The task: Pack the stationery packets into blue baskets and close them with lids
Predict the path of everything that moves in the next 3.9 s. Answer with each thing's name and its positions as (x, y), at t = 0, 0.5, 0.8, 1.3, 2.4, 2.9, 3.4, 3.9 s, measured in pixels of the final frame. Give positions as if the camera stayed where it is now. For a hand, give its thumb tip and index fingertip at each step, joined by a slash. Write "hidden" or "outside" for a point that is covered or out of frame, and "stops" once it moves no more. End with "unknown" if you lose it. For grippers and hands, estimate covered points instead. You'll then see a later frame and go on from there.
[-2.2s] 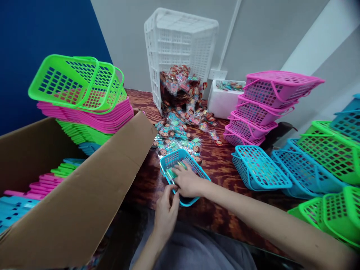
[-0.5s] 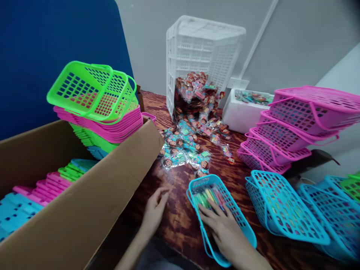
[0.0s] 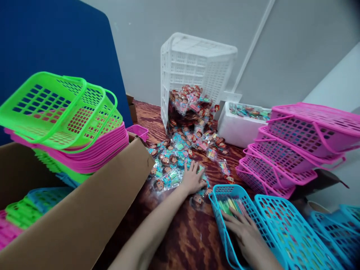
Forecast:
bunch of cartoon stationery packets: (181, 178) (173, 209) (171, 217) (171, 225) (170, 261) (180, 269) outside outside
left hand: (207, 183)/(205, 171) (197, 212)/(195, 195) (151, 224)/(153, 209) (150, 240)/(144, 243) (158, 256)/(151, 251) (146, 260)/(151, 238) (143, 261)/(143, 255) outside
right hand: (237, 232)/(217, 220) (214, 224)/(203, 210) (190, 235)/(190, 214) (194, 225)/(196, 210) (194, 255)/(194, 246) outside/(191, 253) outside/(183, 251) (173, 263)/(174, 253)

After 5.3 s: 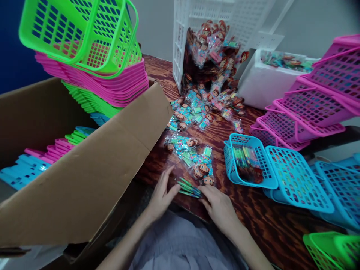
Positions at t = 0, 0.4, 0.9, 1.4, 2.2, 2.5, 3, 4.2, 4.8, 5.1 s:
bunch of cartoon stationery packets: (191, 190) (192, 197) (185, 196) (180, 191) (172, 185) (176, 193) (180, 196) (182, 192) stops
left hand: (179, 186)/(174, 167) (180, 192)/(190, 188) (172, 192)/(179, 192) (165, 189)/(174, 188) (157, 187)/(169, 180) (159, 194)/(172, 187) (163, 197)/(175, 189) (171, 195)/(180, 187) stops
right hand: (205, 198)/(197, 192) (201, 200)/(194, 192) (205, 155)/(209, 143) (194, 132)/(194, 132) (184, 167)/(177, 164) (194, 186)/(185, 173) (194, 192)/(185, 183) (185, 135)/(184, 129) (168, 136)/(176, 131) (168, 130)/(170, 130)

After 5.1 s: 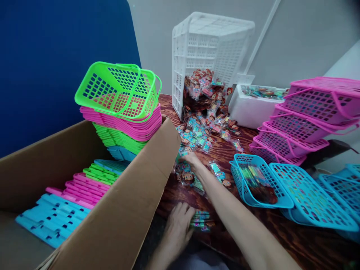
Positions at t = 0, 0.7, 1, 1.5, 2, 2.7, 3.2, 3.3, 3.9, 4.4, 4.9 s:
bunch of cartoon stationery packets: (200, 221) (202, 221) (203, 223) stops
left hand: (189, 228)/(196, 217) (189, 222)/(196, 217) (189, 226)/(197, 216) (190, 228)/(200, 212) (191, 225)/(199, 212) (187, 228)/(200, 205) (187, 228)/(200, 212) stops
right hand: (178, 155)/(180, 155) (205, 208)/(197, 203) (199, 195)/(200, 196) (204, 174)/(206, 174) (200, 187)/(200, 185) (216, 194)/(215, 177) (215, 167)/(218, 165) (214, 164)/(217, 161) (218, 186)/(210, 172) (216, 197)/(214, 176) (224, 178)/(223, 175)

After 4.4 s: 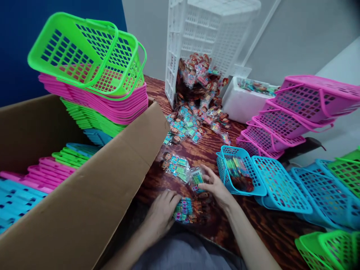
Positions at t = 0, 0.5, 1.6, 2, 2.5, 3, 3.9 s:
left hand: (172, 215)/(183, 199) (171, 216)/(182, 199) (178, 210)/(181, 202) (174, 216)/(187, 192) (177, 217)/(185, 198) (175, 217)/(184, 199) (176, 218)/(184, 194)
right hand: (199, 186)/(199, 166) (208, 168)/(207, 165) (184, 200)/(177, 197) (183, 177)/(177, 160) (184, 151)/(185, 150) (188, 173)/(190, 177) (158, 169)/(165, 152)

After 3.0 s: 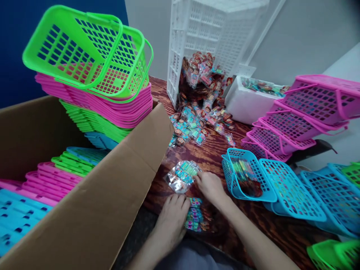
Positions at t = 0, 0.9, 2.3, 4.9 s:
left hand: (181, 225)/(190, 205) (183, 226)/(191, 199) (187, 215)/(194, 185) unknown
right hand: (194, 177)/(196, 181) (162, 173)/(168, 155) (195, 191)/(192, 188) (208, 140)/(205, 138)

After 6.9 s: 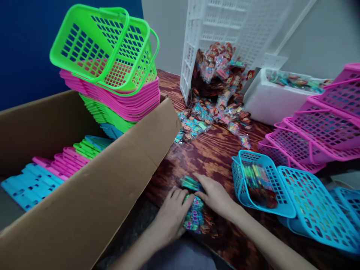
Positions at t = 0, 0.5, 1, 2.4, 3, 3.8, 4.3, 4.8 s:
open blue plastic basket: (263, 184) (263, 184) (263, 184) (306, 212) hidden hidden hidden hidden
bunch of cartoon stationery packets: (195, 211) (196, 210) (197, 211) (191, 185) (279, 200) (258, 189) (263, 191) (263, 191)
left hand: (184, 223)/(195, 197) (180, 224)/(195, 198) (187, 222)/(196, 199) (201, 196)/(194, 177) (294, 201)/(282, 194) (269, 188)/(254, 174) (271, 179)/(267, 179) (266, 188)/(277, 183)
right hand: (198, 193)/(192, 175) (200, 193)/(192, 183) (202, 195)/(194, 190) (247, 212)/(242, 207) (309, 205)/(291, 187) (281, 196)/(274, 182) (267, 189)/(259, 173) (252, 190)/(243, 173)

